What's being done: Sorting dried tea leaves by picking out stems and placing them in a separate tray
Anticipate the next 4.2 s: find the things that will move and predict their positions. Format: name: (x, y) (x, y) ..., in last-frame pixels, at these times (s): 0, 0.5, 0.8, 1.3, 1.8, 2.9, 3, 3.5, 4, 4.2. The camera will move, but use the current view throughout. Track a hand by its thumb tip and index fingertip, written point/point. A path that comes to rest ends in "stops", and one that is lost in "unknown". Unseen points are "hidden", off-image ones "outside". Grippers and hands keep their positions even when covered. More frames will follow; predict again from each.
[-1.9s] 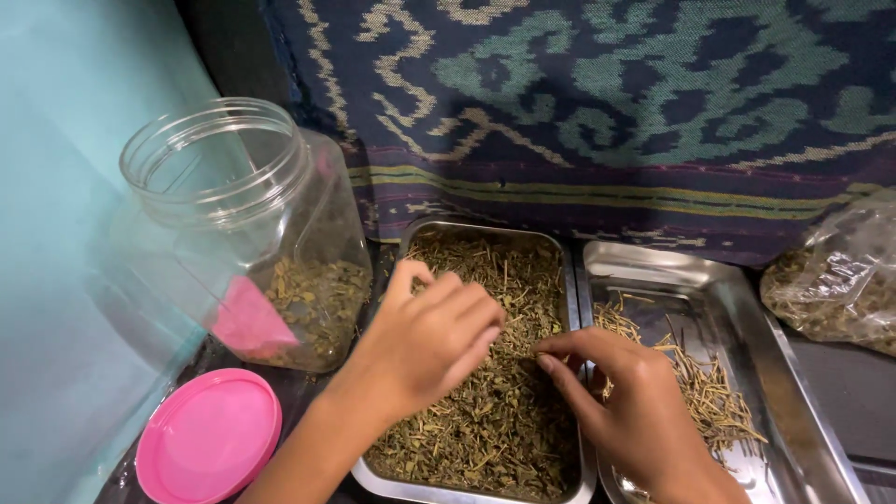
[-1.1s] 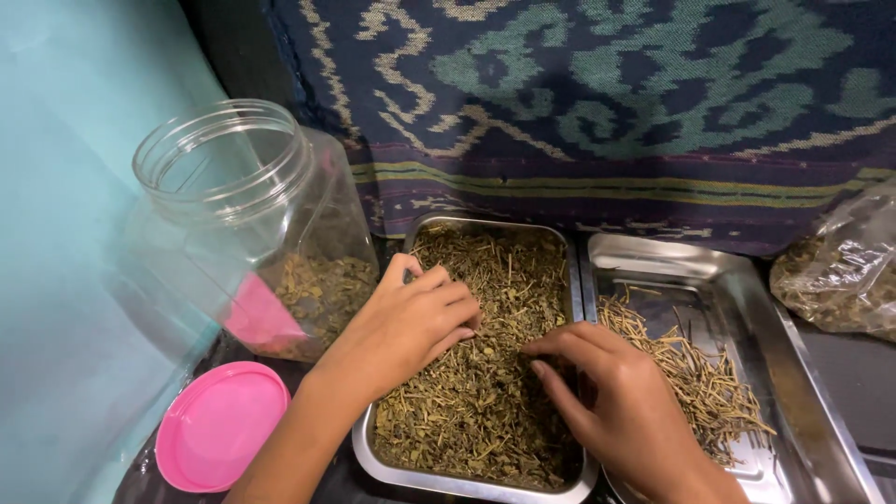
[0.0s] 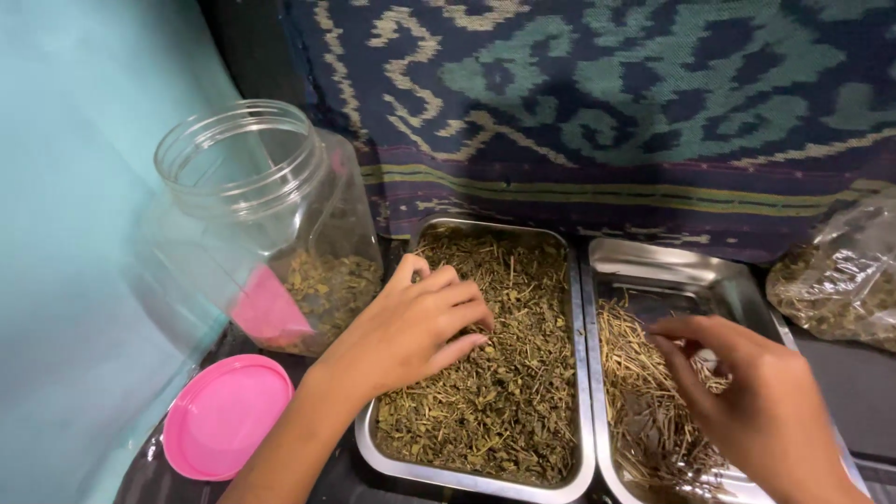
thin dried tea stem: hidden (501, 343) (542, 377) (548, 382) hidden hidden hidden hidden hidden hidden
thin dried tea stem: hidden hidden hidden hidden hidden (564, 397) (568, 392) (664, 336) (681, 322) hidden
left hand: (489, 342)/(490, 327) (504, 343)/(505, 327) (534, 379)/(519, 362) (546, 386)/(530, 366) (554, 427)/(553, 410) (559, 402)/(550, 386) (558, 402)/(552, 382) (508, 321)/(511, 295) (501, 340)/(493, 335) (508, 302)/(508, 291)
right hand: (659, 354)/(651, 333) (611, 384)/(606, 346) (553, 389)/(549, 370) (554, 395)/(548, 375) (667, 363)/(657, 343) (571, 407)/(571, 399) (581, 400)/(580, 396) (673, 358)/(670, 352) (702, 347)/(700, 343) (615, 390)/(611, 373)

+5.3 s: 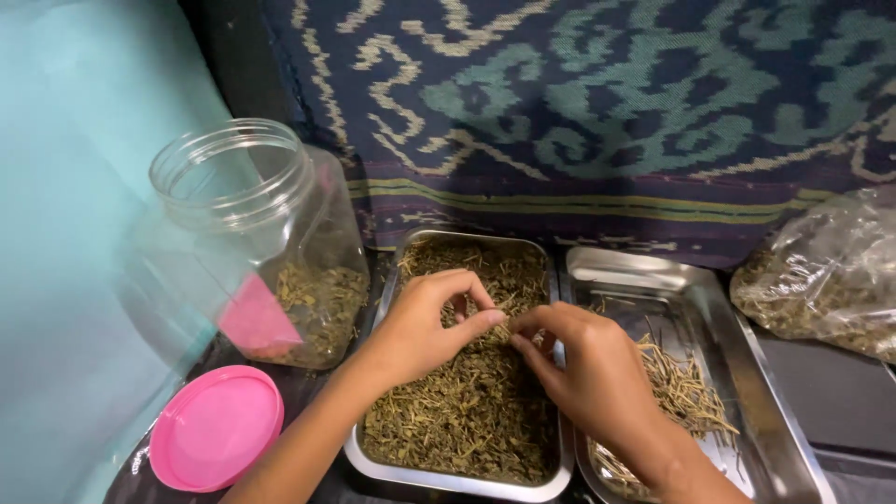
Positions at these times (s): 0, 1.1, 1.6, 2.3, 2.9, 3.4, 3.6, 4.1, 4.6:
thin dried tea stem: hidden hidden hidden hidden hidden (492, 362) (504, 363) (529, 341) hidden
left hand: (501, 315)/(488, 321) (396, 269)/(419, 234) (422, 273)/(433, 263) (476, 342)/(466, 342) (476, 333)/(482, 326) (483, 358)/(487, 345) (500, 365)/(490, 348) (486, 352)/(488, 338) (458, 382)/(443, 369)
right hand: (516, 343)/(512, 334) (416, 429)/(374, 387) (459, 336)/(440, 309) (504, 372)/(501, 355) (486, 386)/(504, 357) (502, 376)/(504, 368) (508, 371)/(504, 362) (537, 355)/(528, 337) (615, 342)/(611, 335)

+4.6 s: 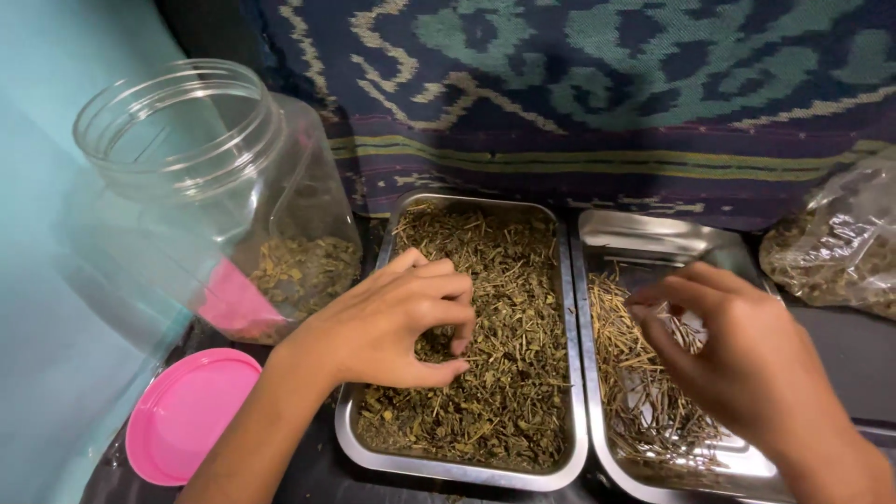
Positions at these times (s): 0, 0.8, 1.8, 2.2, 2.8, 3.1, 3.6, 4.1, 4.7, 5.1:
thin dried tea stem: (466, 358) (497, 373) hidden hidden hidden hidden hidden hidden hidden hidden
thin dried tea stem: hidden hidden hidden hidden hidden (525, 358) (667, 300) hidden hidden hidden
thin dried tea stem: hidden hidden hidden hidden hidden hidden hidden hidden (516, 376) (548, 352)
left hand: (465, 369)/(448, 356) (489, 375)/(476, 361) (491, 362)/(472, 351) (498, 325)/(537, 316) (502, 328)/(501, 331) (511, 347)/(507, 338) (482, 344)/(492, 330) (484, 377)/(477, 357) (512, 378)/(499, 370) (509, 362)/(514, 355)
right hand: (641, 320)/(634, 311) (504, 384)/(504, 373) (648, 345)/(635, 332) (573, 363)/(569, 351) (553, 372)/(548, 353) (532, 376)/(534, 362) (686, 304)/(676, 302) (591, 359)/(582, 342) (525, 389)/(522, 368) (574, 366)/(565, 349)

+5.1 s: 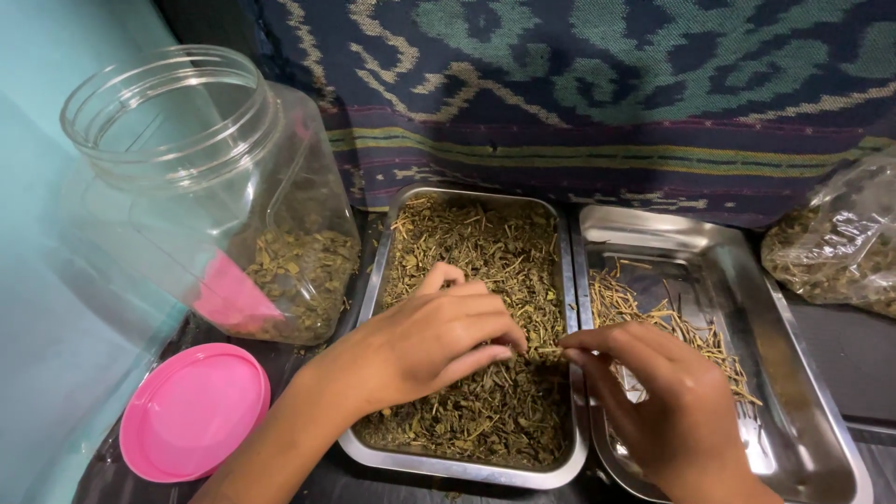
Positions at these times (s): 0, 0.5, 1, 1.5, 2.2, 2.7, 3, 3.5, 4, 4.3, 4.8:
thin dried tea stem: hidden hidden (535, 364) (553, 350) (558, 358) hidden hidden hidden hidden hidden hidden
thin dried tea stem: hidden hidden hidden hidden hidden hidden hidden (511, 374) (529, 372) (558, 358) hidden
left hand: (511, 358)/(516, 352) (508, 329)/(500, 329) (541, 356)/(534, 347) (541, 352)/(542, 340) (548, 359)/(548, 347) (478, 350)/(478, 344) (477, 366)/(481, 343) (511, 387)/(496, 362) (518, 366)/(503, 360) (520, 367)/(505, 362) (503, 353)/(502, 341)
right hand: (576, 363)/(567, 345) (610, 344)/(610, 335) (552, 382)/(543, 365) (557, 370)/(550, 361) (563, 380)/(559, 327) (649, 319)/(646, 298) (608, 336)/(605, 324) (524, 392)/(522, 376) (543, 386)/(546, 366) (576, 364)/(575, 350) (559, 407)/(558, 389)

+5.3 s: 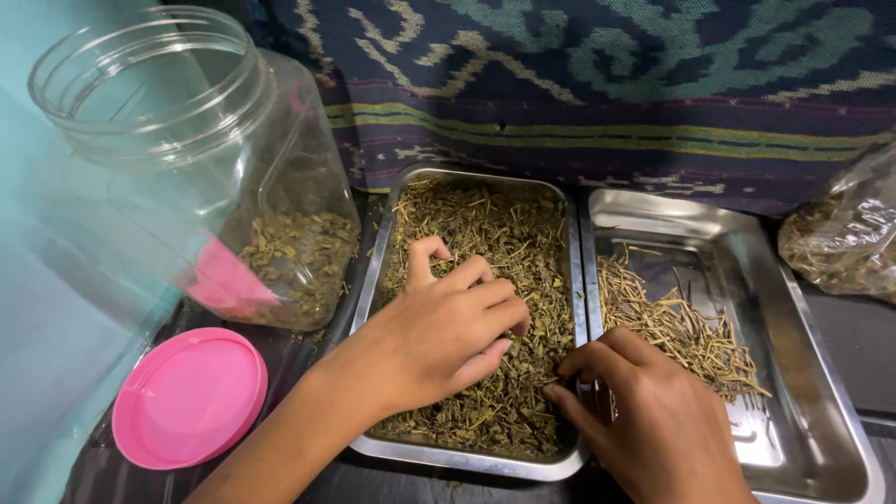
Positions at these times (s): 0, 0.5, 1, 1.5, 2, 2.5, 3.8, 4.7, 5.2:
thin dried tea stem: hidden (553, 389) (553, 389) (546, 377) (547, 369) (665, 301) hidden hidden hidden
thin dried tea stem: hidden hidden hidden hidden hidden hidden hidden (548, 353) (672, 299)
left hand: (504, 350)/(501, 338) (504, 347)/(501, 337) (543, 382)/(537, 354) (534, 383)/(527, 375) (538, 385)/(523, 371) (498, 296)/(491, 295) (487, 315)/(477, 309) (555, 372)/(540, 343) (506, 420)/(500, 393)
right hand: (548, 395)/(565, 380) (567, 397)/(571, 390) (573, 380)/(577, 380) (572, 367)/(569, 365) (564, 381)/(561, 376) (668, 332)/(669, 320) (615, 341)/(611, 328) (561, 370)/(558, 359) (690, 303)/(684, 293)

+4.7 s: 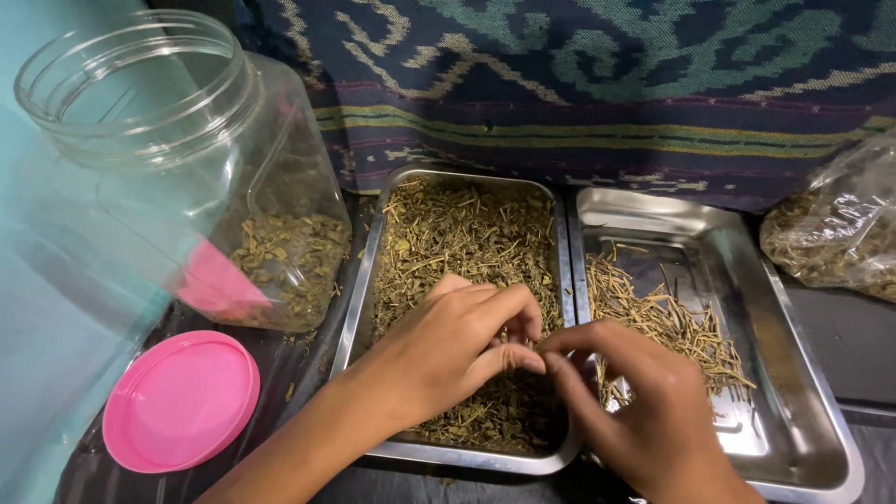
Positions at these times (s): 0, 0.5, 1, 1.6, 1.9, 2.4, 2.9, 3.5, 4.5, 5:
thin dried tea stem: (538, 347) (657, 292) hidden hidden hidden hidden hidden hidden hidden hidden
left hand: (545, 365)/(530, 338) (498, 414)/(492, 388) (492, 387)/(487, 368) (494, 377)/(481, 373) (502, 372)/(501, 362) (541, 334)/(538, 323) (518, 312)/(518, 309) (534, 327)/(531, 316) (539, 337)/(539, 326) (476, 273)/(480, 264)
right hand: (551, 364)/(547, 353) (674, 296)/(669, 286) (576, 347)/(575, 321) (553, 363)/(550, 355) (655, 323)/(636, 296) (614, 346)/(609, 317) (547, 350)/(549, 340) (561, 348)/(555, 335) (563, 351)/(558, 346) (634, 329)/(624, 315)

